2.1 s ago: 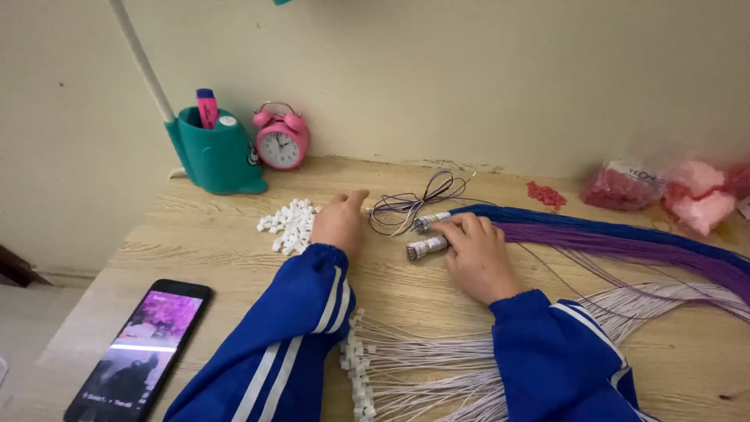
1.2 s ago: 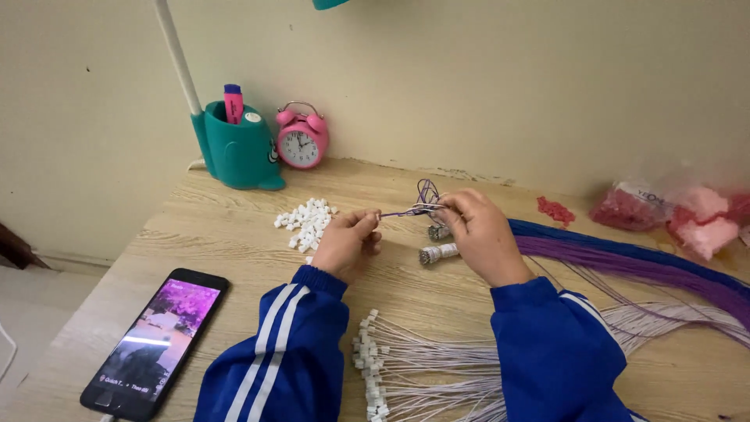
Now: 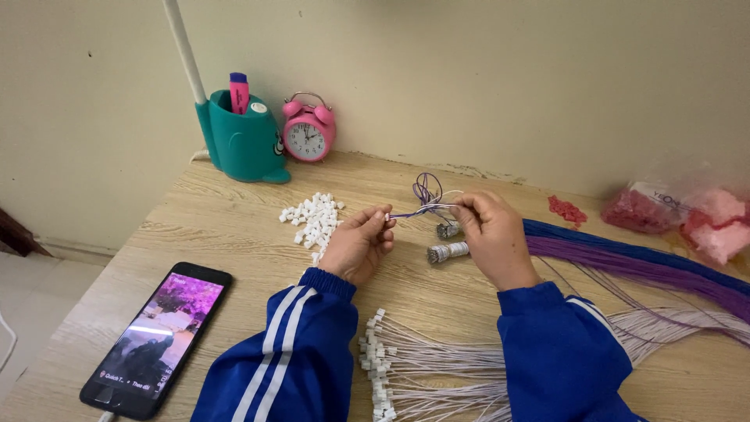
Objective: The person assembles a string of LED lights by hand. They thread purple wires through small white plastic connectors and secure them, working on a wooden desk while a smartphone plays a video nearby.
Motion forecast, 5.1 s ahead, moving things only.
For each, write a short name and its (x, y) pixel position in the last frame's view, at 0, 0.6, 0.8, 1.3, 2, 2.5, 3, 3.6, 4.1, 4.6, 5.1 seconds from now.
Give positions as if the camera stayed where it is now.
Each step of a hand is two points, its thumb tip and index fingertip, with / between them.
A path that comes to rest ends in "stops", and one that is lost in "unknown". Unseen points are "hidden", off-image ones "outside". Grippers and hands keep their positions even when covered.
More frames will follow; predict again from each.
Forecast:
large purple wire bundle: (621, 264) (621, 264) (621, 264) (621, 264) (621, 264) (621, 264) (621, 264) (621, 264) (621, 264) (662, 284) outside
left hand: (383, 212)/(390, 208) (387, 213)/(392, 207) (383, 215)/(386, 207) (380, 215)/(386, 209) (382, 214)/(388, 209) (383, 214)/(391, 209) (381, 216)/(386, 211) (381, 216)/(381, 211) (384, 221)/(380, 210) (403, 240)/(401, 222) (462, 325)/(458, 313)
right hand: (454, 206)/(453, 207) (447, 213)/(446, 212) (442, 219)/(438, 216) (429, 239)/(423, 238) (429, 242)/(423, 241) (428, 242)/(423, 240) (425, 242)/(423, 239) (419, 235)/(419, 235) (441, 223)/(436, 205) (463, 255)/(464, 243) (511, 326)/(509, 308)

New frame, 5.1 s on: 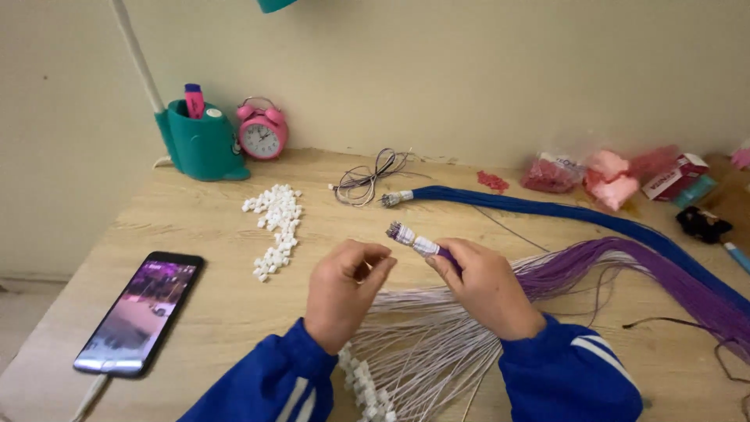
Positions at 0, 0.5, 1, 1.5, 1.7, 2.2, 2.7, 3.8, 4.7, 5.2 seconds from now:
large purple wire bundle: (586, 254) (548, 272) (541, 273) (550, 271) stops
left hand: (393, 260)/(389, 252) (386, 272)/(385, 270) (381, 270)/(376, 274) (386, 274)/(382, 278) (386, 274)/(385, 276) (388, 270)/(389, 273) (411, 309)/(406, 290) (394, 278)/(394, 284) (368, 261)/(372, 223) (395, 281)/(398, 255)
right hand: (430, 256)/(430, 246) (402, 289)/(403, 271) (403, 295)/(402, 276) (407, 290)/(406, 271) (404, 290)/(406, 272) (409, 280)/(411, 269) (417, 273)/(418, 259) (429, 270)/(420, 254) (429, 269)/(418, 253) (438, 260)/(428, 249)

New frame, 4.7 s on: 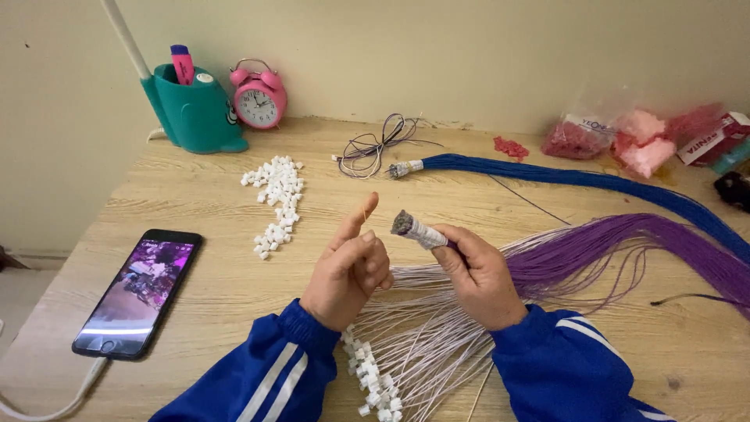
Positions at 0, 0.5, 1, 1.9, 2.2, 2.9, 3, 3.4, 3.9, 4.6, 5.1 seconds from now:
large purple wire bundle: (584, 243) (586, 242) (583, 237) (615, 232) (626, 226) (636, 214) (631, 213) (601, 222) (612, 218) (607, 238) (593, 237)
left hand: (373, 236)/(377, 194) (403, 257)/(406, 228) (376, 235)/(385, 224) (387, 240)/(396, 231) (396, 252)/(408, 244) (409, 264)/(415, 240) (405, 263)/(412, 235) (383, 274)/(389, 244) (403, 263)/(405, 250) (402, 263)/(391, 219) (415, 257)/(398, 224)
right hand: (440, 244)/(428, 226) (449, 234)/(439, 222) (428, 253)/(420, 235) (410, 258)/(408, 242) (410, 263)/(406, 251) (441, 249)/(440, 245) (475, 221)/(480, 225) (725, 155)/(727, 153) (495, 232)/(488, 207) (426, 266)/(418, 267) (428, 266)/(418, 260)

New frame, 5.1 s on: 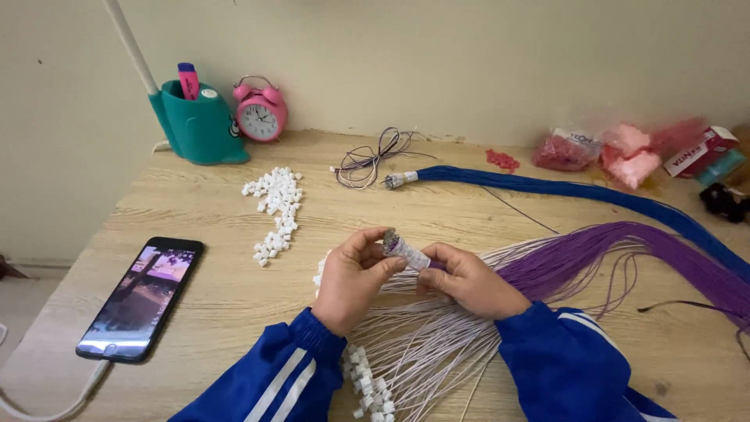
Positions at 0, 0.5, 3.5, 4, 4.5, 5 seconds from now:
large purple wire bundle: (577, 244) (578, 245) (627, 262) (626, 264) (592, 259) (594, 262)
white wire bundle with connectors: (424, 326) (424, 326) (424, 326) (429, 289) (424, 273) (424, 273)
left hand: (409, 264)/(392, 232) (419, 263)/(413, 235) outside (400, 413)/(421, 377) (360, 378)/(372, 370) (430, 349)/(438, 327)
right hand: (421, 272)/(412, 267) (425, 261)/(412, 272) (528, 374)/(521, 378) (487, 388)/(464, 373) (431, 383)/(417, 368) (422, 418)/(406, 384)

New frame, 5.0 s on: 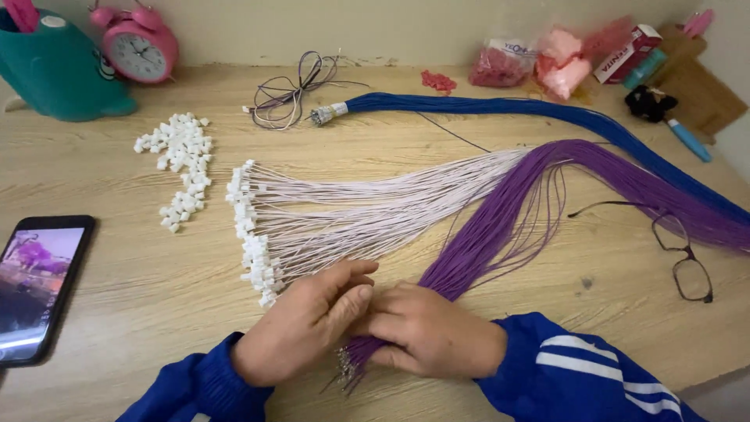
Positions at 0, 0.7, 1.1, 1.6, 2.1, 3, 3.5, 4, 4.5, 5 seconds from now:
large purple wire bundle: (525, 176) (527, 185) (537, 185) (534, 190) (538, 193) (533, 196) (524, 205) (526, 203) (527, 199) (522, 186)
left hand: (367, 292)/(377, 267) (387, 336)/(387, 313) (434, 302)/(402, 295) (422, 300)/(412, 300) (436, 303)/(401, 282) (434, 289)/(418, 287) (423, 316)/(409, 310) (412, 287)/(397, 283) (410, 304)/(406, 283) (386, 307)/(381, 288)
right hand: (364, 360)/(346, 331) (478, 321)/(478, 309) (494, 272)/(479, 266) (502, 266)/(493, 261) (470, 289)/(468, 288) (495, 273)/(478, 272) outside/(493, 394) (472, 346)/(472, 335) (460, 261)/(445, 250) (423, 267)/(423, 267)

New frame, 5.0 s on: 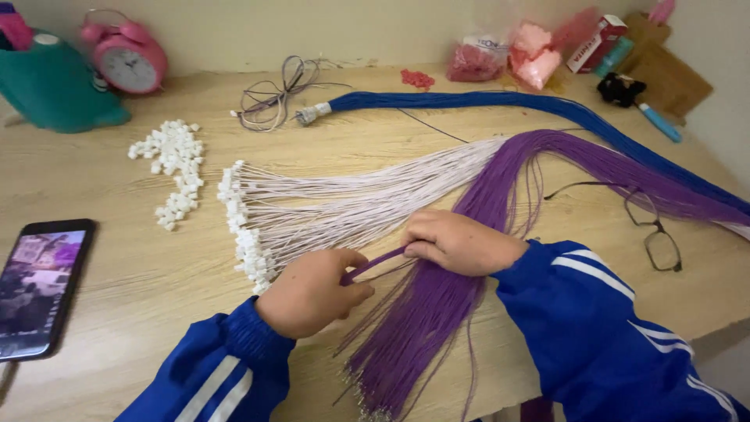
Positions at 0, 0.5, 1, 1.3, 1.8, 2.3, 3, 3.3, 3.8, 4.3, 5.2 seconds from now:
small bunch of purple wires: (381, 259) (367, 234) (343, 231) (351, 229) (363, 207) (348, 206) (320, 155) (314, 156) (311, 166) (313, 165) (305, 173)
left hand: (371, 288)/(367, 272) (321, 251)/(327, 240) (324, 248)/(329, 233) (350, 261)/(345, 245) (368, 303)/(371, 306) (271, 177)/(292, 155) (175, 134)/(227, 117) (292, 167)/(288, 144) (302, 176)/(302, 170) (297, 178)/(300, 172) (280, 179)/(270, 173)
right hand: (404, 250)/(405, 251) (401, 226)/(404, 236) (360, 229)/(355, 237) (373, 231)/(367, 240) (377, 217)/(376, 222) (362, 211)/(357, 217) (323, 155)/(319, 173) (317, 155)/(314, 174) (305, 175)/(305, 182) (308, 174)/(309, 186) (306, 179)/(309, 193)

